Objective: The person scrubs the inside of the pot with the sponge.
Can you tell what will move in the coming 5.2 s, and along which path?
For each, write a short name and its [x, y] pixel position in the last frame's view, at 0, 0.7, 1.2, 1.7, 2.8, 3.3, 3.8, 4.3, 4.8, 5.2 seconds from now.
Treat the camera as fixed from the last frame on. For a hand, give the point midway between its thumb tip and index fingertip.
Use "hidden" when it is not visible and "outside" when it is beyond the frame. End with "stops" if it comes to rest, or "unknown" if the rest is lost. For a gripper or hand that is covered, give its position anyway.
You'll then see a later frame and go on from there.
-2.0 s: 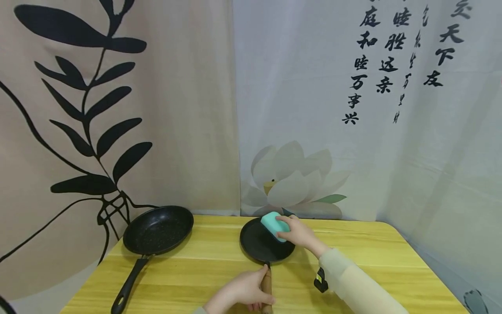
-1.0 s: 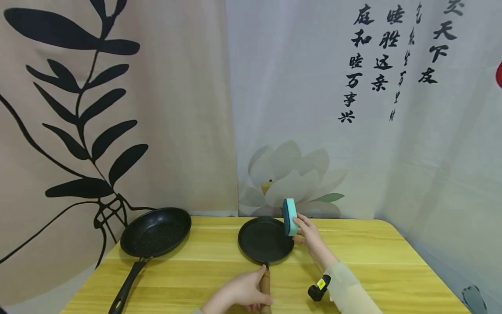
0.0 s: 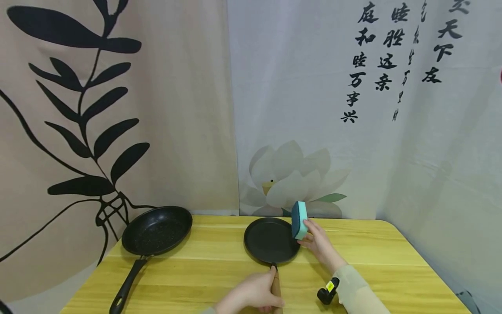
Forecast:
teal sponge with dark scouring side: [300, 220] [329, 225] [345, 224] [347, 218] [324, 208] [311, 208] [292, 207] [273, 208] [249, 212] [235, 214]
flat black pan with wooden handle: [271, 242] [301, 244] [317, 240] [320, 233] stops
left hand: [276, 282] [307, 287] [324, 281] [327, 270] [301, 262] [262, 260] [226, 250] [182, 232] [139, 236] [130, 246]
right hand: [301, 219] [331, 225] [347, 222] [349, 217] [325, 205] [311, 205] [291, 203] [271, 204] [248, 207] [232, 211]

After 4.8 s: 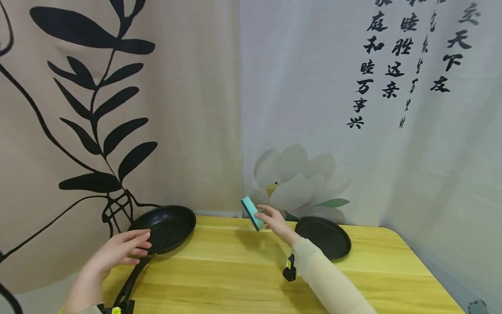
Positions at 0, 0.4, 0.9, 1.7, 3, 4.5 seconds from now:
teal sponge with dark scouring side: [253, 214] [239, 216] [224, 221] [209, 230] [213, 232] [253, 237]
deep black frying pan with black handle: [162, 229] [162, 229] [162, 229] [161, 229] [187, 229] [224, 233]
left hand: [145, 233] [134, 244] [137, 258] [139, 264] [168, 265] [211, 269]
right hand: [252, 209] [236, 213] [221, 219] [205, 228] [210, 234] [249, 239]

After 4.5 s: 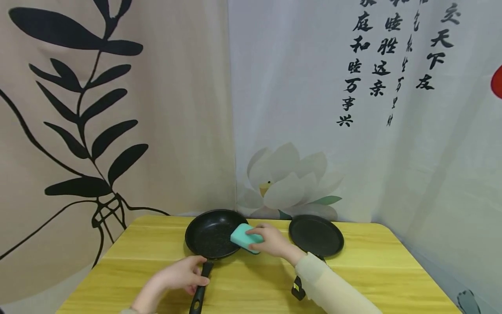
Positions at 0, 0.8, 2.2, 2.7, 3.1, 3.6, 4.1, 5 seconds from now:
teal sponge with dark scouring side: [246, 237] [263, 231] [271, 233] [271, 234] [267, 237] [264, 239] [261, 243] [255, 246]
deep black frying pan with black handle: [217, 234] [236, 228] [243, 231] [244, 231] [245, 231] [246, 232] stops
left hand: [204, 271] [229, 261] [238, 267] [238, 266] [237, 267] [238, 267] [240, 267] [244, 268]
right hand: [242, 239] [259, 232] [267, 234] [266, 234] [263, 237] [260, 238] [257, 241] [253, 244]

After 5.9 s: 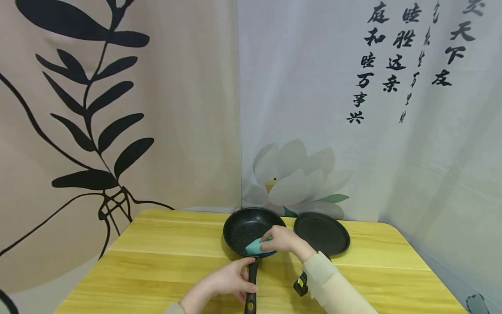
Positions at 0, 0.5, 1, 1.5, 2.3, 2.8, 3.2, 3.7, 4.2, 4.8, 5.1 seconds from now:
teal sponge with dark scouring side: [259, 247] [256, 247] [253, 245] [246, 241] [240, 234] [238, 231] [239, 227] [240, 222] [244, 220] [256, 220] [260, 222]
right hand: [256, 246] [251, 247] [247, 244] [243, 239] [234, 229] [232, 225] [232, 222] [234, 218] [237, 221] [250, 223] [253, 224]

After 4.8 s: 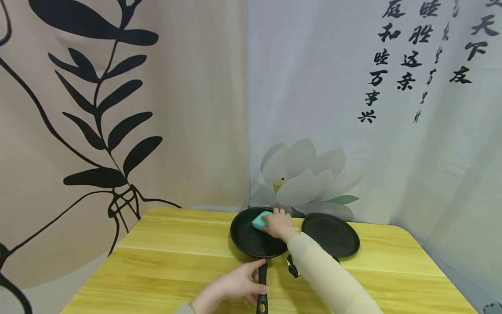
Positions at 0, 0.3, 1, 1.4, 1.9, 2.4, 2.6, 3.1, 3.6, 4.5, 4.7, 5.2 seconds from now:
teal sponge with dark scouring side: [264, 221] [267, 222] [274, 225] [278, 228] [281, 231] [283, 236] [285, 238] [286, 241] [280, 245] [265, 245] [262, 244] [257, 242]
right hand: [257, 223] [260, 224] [269, 225] [272, 226] [274, 231] [277, 235] [278, 237] [279, 240] [273, 245] [258, 246] [256, 245] [250, 245]

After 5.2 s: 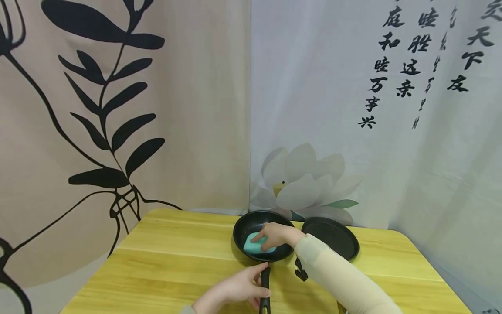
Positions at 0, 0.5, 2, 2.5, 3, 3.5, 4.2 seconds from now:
teal sponge with dark scouring side: [258, 244] [255, 240] [260, 230] [265, 231] [270, 232] [271, 233] [273, 237]
right hand: [251, 247] [248, 242] [252, 231] [258, 232] [263, 232] [264, 234] [264, 239]

